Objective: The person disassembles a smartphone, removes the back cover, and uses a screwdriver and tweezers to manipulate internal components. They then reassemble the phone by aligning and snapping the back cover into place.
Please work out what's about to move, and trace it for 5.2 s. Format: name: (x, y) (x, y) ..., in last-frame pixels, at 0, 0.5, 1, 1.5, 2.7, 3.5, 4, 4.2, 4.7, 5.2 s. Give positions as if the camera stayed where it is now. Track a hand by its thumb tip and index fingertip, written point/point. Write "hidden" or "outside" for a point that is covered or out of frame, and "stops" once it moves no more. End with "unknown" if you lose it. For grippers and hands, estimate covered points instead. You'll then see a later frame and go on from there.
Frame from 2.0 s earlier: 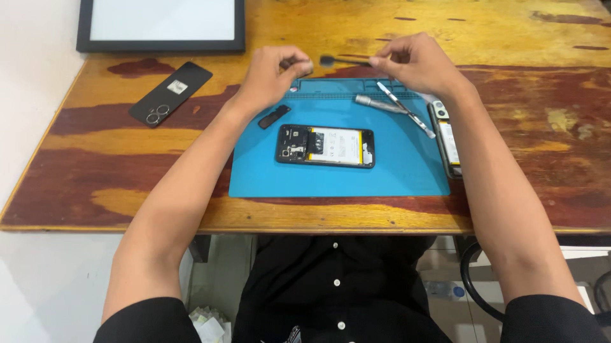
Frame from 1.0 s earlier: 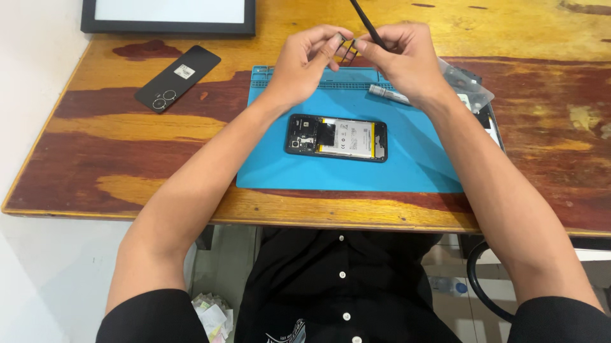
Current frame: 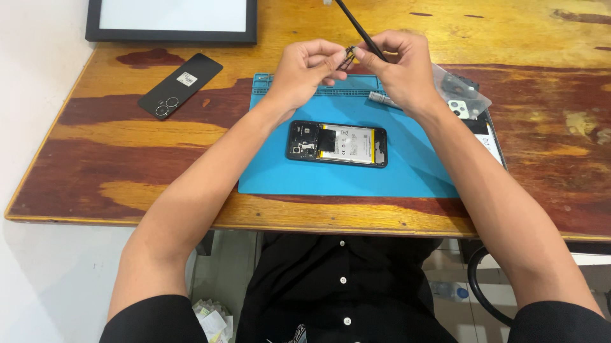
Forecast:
black cleaning brush: (361, 31) (356, 36) (354, 38) (360, 40) (351, 60) (349, 64) (360, 36) (356, 41) (351, 77) (371, 61)
small black SIM card tray: (348, 58) (349, 60) (349, 57) (348, 54) (345, 49) (344, 48) (329, 34) (327, 35) (293, 3) (299, 63)
left hand: (340, 55)/(344, 55) (344, 60)/(350, 60) (348, 68)/(351, 48) (345, 65)/(348, 47) (345, 60)/(345, 44) (346, 60)/(347, 45) (324, 34)/(331, 20) (323, 33)/(328, 19) (300, 9)/outside (301, 71)/(304, 59)
right hand: (357, 54)/(358, 54) (355, 56)/(357, 55) (353, 61)/(350, 55) (353, 62)/(354, 55) (351, 71)/(353, 57) (350, 74)/(353, 59) (374, 31)/(377, 67) (366, 36)/(373, 68) (360, 68)/(380, 84) (370, 71)/(393, 69)

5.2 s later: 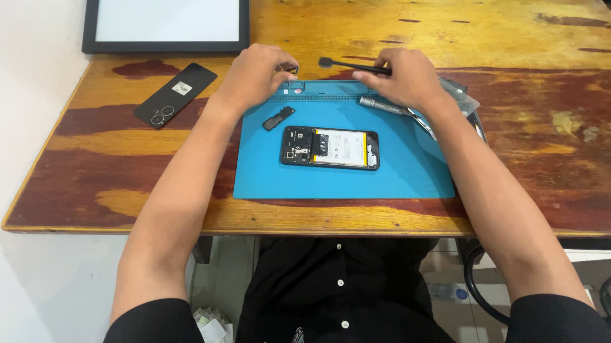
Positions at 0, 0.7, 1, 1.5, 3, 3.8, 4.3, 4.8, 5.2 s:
black cleaning brush: (361, 67) (357, 64) (358, 65) (359, 67) (358, 71) (356, 76) (355, 79) stops
small black SIM card tray: (290, 70) (307, 89) (307, 86) (308, 86) (304, 88) (311, 110) (310, 111) (311, 111) (310, 101)
left hand: (292, 77)/(295, 66) (307, 98)/(310, 85) (310, 93)/(313, 80) (310, 87)/(310, 84) (306, 92)/(309, 89) (312, 118)/(315, 104) (310, 118)/(312, 108) (308, 116)/(311, 108) (304, 106)/(307, 101)

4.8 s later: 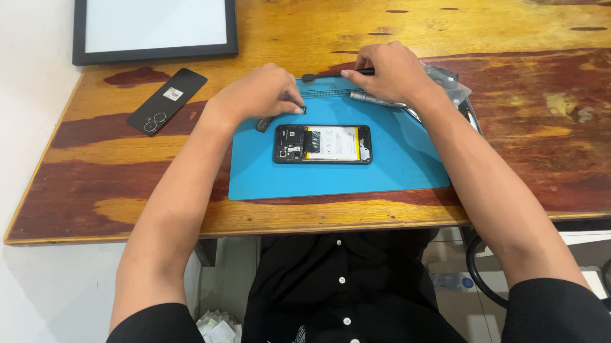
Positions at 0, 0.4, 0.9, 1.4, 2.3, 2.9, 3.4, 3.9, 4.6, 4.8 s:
black cleaning brush: (343, 73) (344, 74) (342, 75) (342, 75) (327, 80) (337, 80) (348, 81) (343, 62) (349, 73) (347, 75)
left hand: (298, 113)/(301, 105) (294, 103)/(297, 98) (290, 108)/(293, 98) (292, 109)/(296, 92) (290, 111)/(287, 96) (294, 113)/(292, 93) stops
right hand: (347, 75)/(363, 71) (347, 75)/(364, 71) (346, 77)/(363, 72) (347, 75)/(363, 72) (334, 79)/(350, 77) (340, 85)/(360, 82) (354, 80)/(375, 76) (348, 70)/(370, 67) (351, 74)/(374, 70) (351, 75)/(373, 70)

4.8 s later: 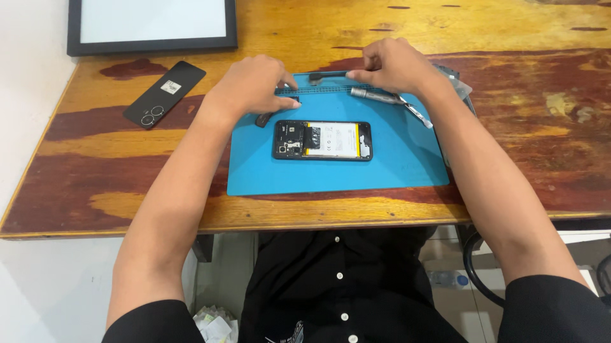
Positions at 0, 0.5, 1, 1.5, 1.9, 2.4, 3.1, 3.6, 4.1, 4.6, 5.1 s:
black cleaning brush: (347, 73) (360, 69) (366, 63) (368, 63) (366, 63) (366, 64) (336, 76) (349, 70) (328, 76) stops
left hand: (295, 108)/(292, 88) (318, 108)/(313, 87) (322, 95)/(311, 86) (317, 91)/(311, 86) (312, 88)/(312, 86) (315, 84)/(310, 84) (289, 109)/(282, 90) (290, 108)/(289, 75) stops
right hand: (351, 74)/(374, 69) (365, 72)/(391, 70) (371, 66)/(396, 64) (371, 68)/(395, 65) (371, 68)/(393, 66) (370, 68)/(391, 65) (341, 79)/(357, 76) (352, 69)/(367, 66) (336, 79)/(352, 76) (338, 80)/(356, 79) (331, 77)/(345, 73)

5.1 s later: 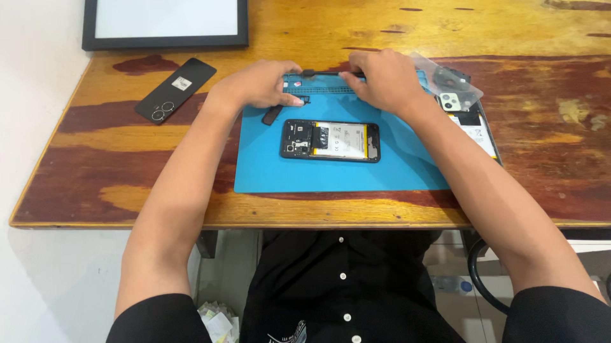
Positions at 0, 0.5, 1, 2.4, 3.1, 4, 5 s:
black cleaning brush: (341, 73) (337, 78) (361, 69) (367, 61) (391, 61) (404, 55) (393, 74)
left hand: (299, 105)/(296, 72) (298, 107)/(292, 70) (289, 80)/(271, 55) (313, 99)/(304, 77) (312, 100)/(304, 76) (313, 97)/(304, 75) (296, 80)/(306, 73)
right hand: (341, 75)/(356, 72) (344, 81)/(362, 77) (365, 75)/(386, 71) (374, 55)/(389, 60) (402, 56)/(417, 55) (412, 46)/(431, 41) (401, 70)/(419, 72)

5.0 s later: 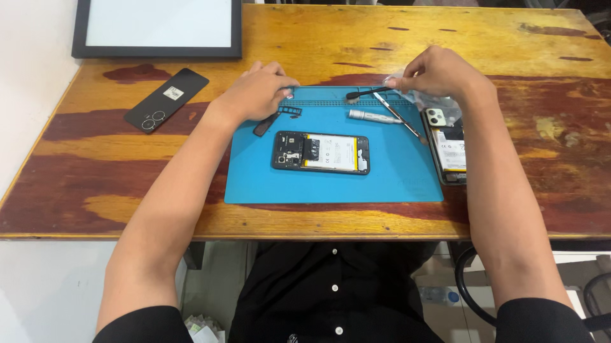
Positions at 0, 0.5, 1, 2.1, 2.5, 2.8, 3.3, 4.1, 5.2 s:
black cleaning brush: (382, 90) (329, 90) (329, 93) (359, 88) (394, 81) (392, 84) (392, 84) (337, 85) (374, 92)
left hand: (288, 92)/(297, 86) (287, 97)/(296, 85) (286, 99)/(292, 86) (293, 93)/(292, 88) (295, 92)/(293, 87) (299, 96)/(289, 93) (299, 96)/(291, 91) (276, 113)/(274, 95) (277, 111)/(275, 94)
right hand: (389, 86)/(406, 89) (333, 90)/(350, 90) (334, 96)/(350, 91) (360, 84)/(387, 95) (403, 80)/(429, 73) (401, 84)/(427, 78) (400, 83)/(426, 80) (347, 84)/(340, 78) (390, 92)/(395, 89)

